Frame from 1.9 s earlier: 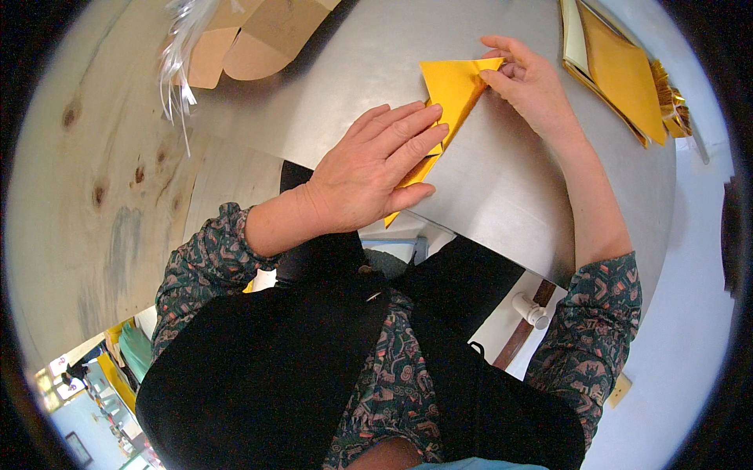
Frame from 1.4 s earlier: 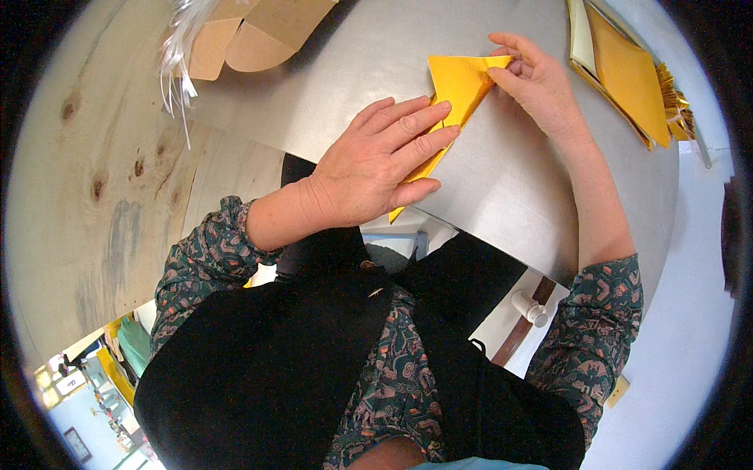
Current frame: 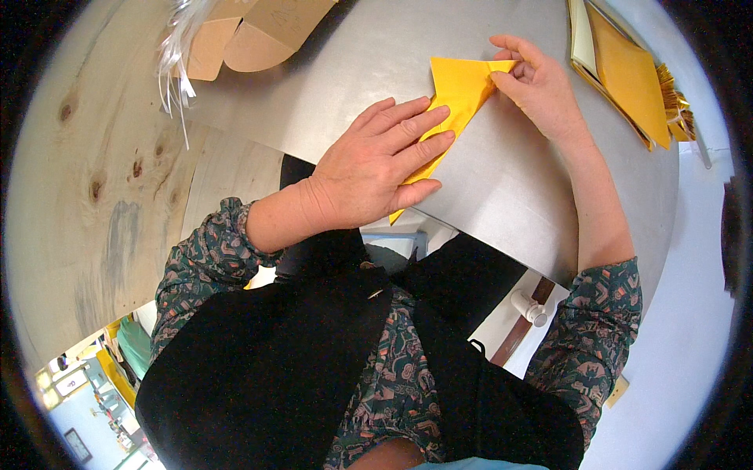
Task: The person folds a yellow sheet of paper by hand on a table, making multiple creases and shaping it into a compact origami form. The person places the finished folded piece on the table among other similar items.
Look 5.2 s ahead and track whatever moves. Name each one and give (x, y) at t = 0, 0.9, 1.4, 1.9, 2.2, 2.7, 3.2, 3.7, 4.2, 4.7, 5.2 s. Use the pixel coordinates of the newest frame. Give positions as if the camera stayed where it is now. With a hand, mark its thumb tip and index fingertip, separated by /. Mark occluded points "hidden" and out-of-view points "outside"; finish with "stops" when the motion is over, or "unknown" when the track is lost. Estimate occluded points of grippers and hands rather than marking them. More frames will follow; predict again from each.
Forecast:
gold foil origami paper: (455, 115) (454, 116) (453, 120) (453, 125) (451, 127) (449, 122) (448, 121) (443, 127) (439, 131) (444, 143) (446, 138)
left hand: (431, 184)/(450, 134) (435, 178)/(457, 130) (436, 172)/(455, 134) (434, 173)/(450, 145) (439, 139)/(458, 112) (436, 124)/(459, 88) (434, 129)/(461, 85) (398, 154)/(422, 121) (375, 198)/(401, 170) (413, 204)/(424, 187) (423, 193)/(430, 176)
right hand: (494, 75)/(490, 42) (481, 134)/(470, 116) (480, 144)/(466, 121) (480, 145)/(468, 123) (474, 150)/(467, 126) (471, 153)/(465, 128) (474, 152)/(467, 127) (474, 148)/(467, 125) (475, 146)/(468, 125) (478, 155)/(467, 133) (479, 201)/(464, 148)

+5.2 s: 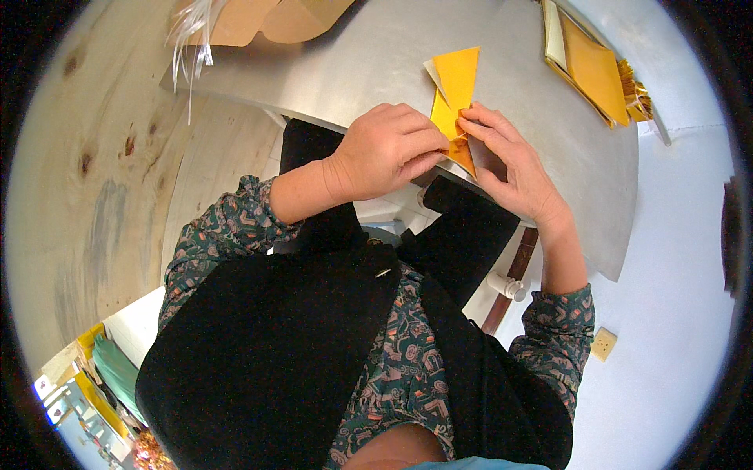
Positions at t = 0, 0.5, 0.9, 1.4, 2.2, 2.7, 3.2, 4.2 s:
left hand: (433, 160)/(441, 143) (424, 165)/(432, 147) (429, 155)/(429, 141) (431, 150)/(427, 140) (438, 144)/(427, 135) (426, 122)/(448, 116) (438, 135)/(444, 117) (442, 143)/(442, 117)
right hand: (478, 167)/(465, 123) (474, 164)/(464, 139) (468, 158)/(467, 147) (474, 141)/(479, 149) (469, 138)/(483, 147) (467, 139)/(483, 143) (466, 136)/(479, 132) (467, 136)/(474, 129)

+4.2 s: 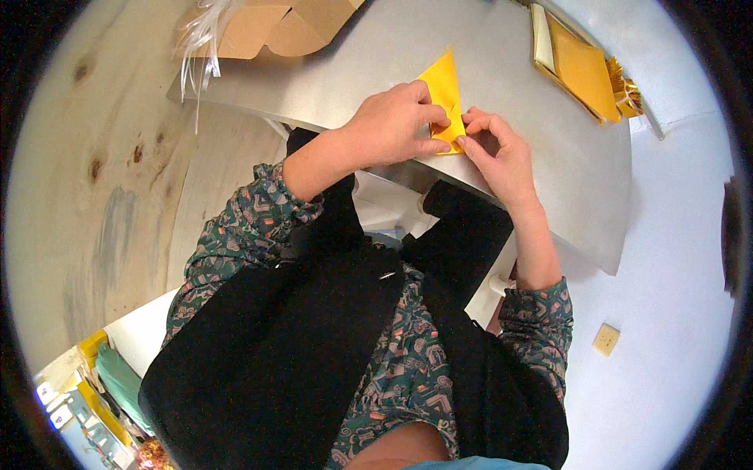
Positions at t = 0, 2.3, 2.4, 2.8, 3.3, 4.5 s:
gold foil origami paper: (447, 106) (445, 102) (445, 100) (457, 122) (468, 117) (456, 186)
left hand: (440, 148)/(439, 122) (412, 92)/(428, 96) (411, 90)/(428, 93) (427, 119)/(437, 109) (443, 103)/(451, 96) (473, 159)/(469, 151)
right hand: (463, 140)/(470, 133) (481, 143)/(488, 125) (480, 146)/(487, 129) (484, 146)/(488, 130) (478, 130)/(482, 110) (506, 142)/(504, 133)

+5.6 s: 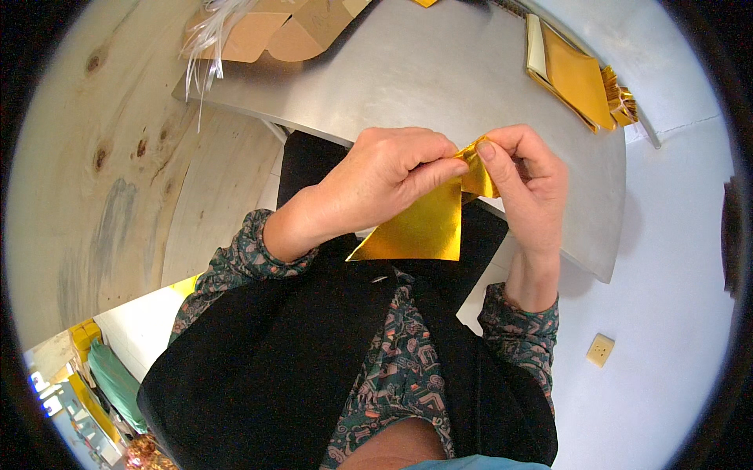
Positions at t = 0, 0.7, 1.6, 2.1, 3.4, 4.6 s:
gold foil origami paper: (438, 202) (429, 198) (429, 202) (443, 146) (459, 165) (456, 168)
left hand: (458, 172)/(450, 162) (444, 149)/(439, 166) (443, 154)/(432, 171) (433, 106)/(436, 112) (425, 93)/(443, 115) (441, 156)/(443, 142)
right hand: (478, 148)/(479, 150) (528, 142)/(490, 164) (492, 160)/(497, 185) (476, 175)/(469, 143) (466, 189)/(468, 174) (464, 191)/(462, 172)

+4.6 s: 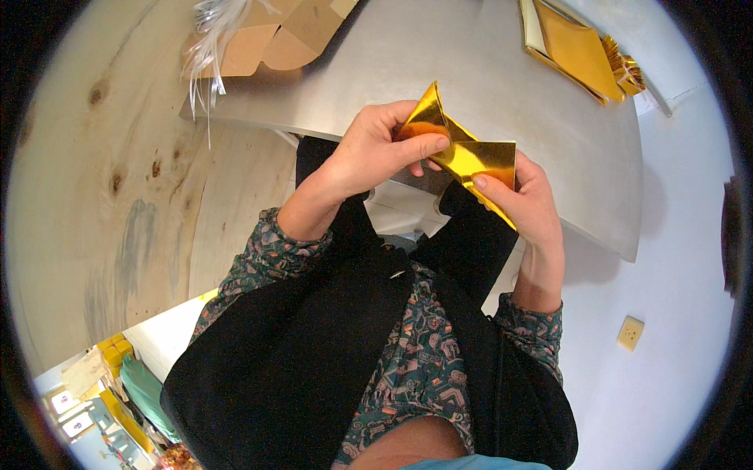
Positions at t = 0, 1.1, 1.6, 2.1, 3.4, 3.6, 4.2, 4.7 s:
gold foil origami paper: (465, 155) (468, 137) (473, 130) (477, 128) (475, 123) (473, 125) (490, 157) (491, 141)
left hand: (447, 145)/(449, 130) (443, 114)/(468, 137) (464, 147)/(470, 148) (465, 155)/(471, 153) (474, 154)/(469, 151) (471, 144)/(474, 149) (462, 179)/(460, 163) (463, 143)/(472, 142)
right hand: (476, 178)/(472, 159) (474, 165)/(474, 137) (483, 172)/(482, 148) (490, 171)/(485, 157) (491, 159)/(504, 145) (486, 161)/(499, 147) (493, 160)/(500, 131) (520, 152)/(516, 132)

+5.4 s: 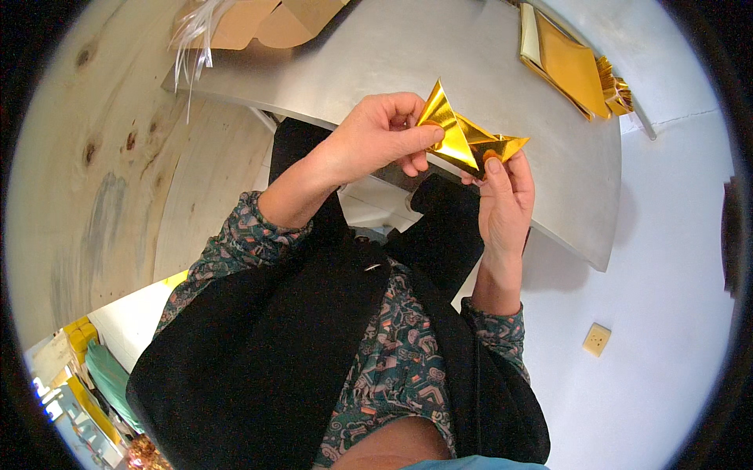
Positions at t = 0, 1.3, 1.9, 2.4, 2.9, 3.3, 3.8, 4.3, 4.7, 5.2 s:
gold foil origami paper: (466, 139) (484, 92) (448, 101) (460, 84) (455, 96) (460, 98) (469, 90) (467, 89) (465, 98) (471, 96)
left hand: (440, 128)/(439, 135) (486, 77)/(481, 80) (469, 89)/(465, 94) (460, 62)/(459, 72) (460, 64)/(461, 78) (470, 74)/(468, 85) (467, 86)/(465, 91) (469, 88)/(458, 93) (471, 100)/(460, 102) (477, 79)/(462, 90)
right hand: (492, 158)/(488, 143) (479, 92)/(475, 93) (477, 76)/(476, 52) (485, 80)/(477, 55) (471, 95)/(462, 72) (474, 83)/(468, 64) (484, 78)/(479, 73) (486, 78)/(482, 75) (476, 86)/(474, 82) (479, 81)/(480, 83)

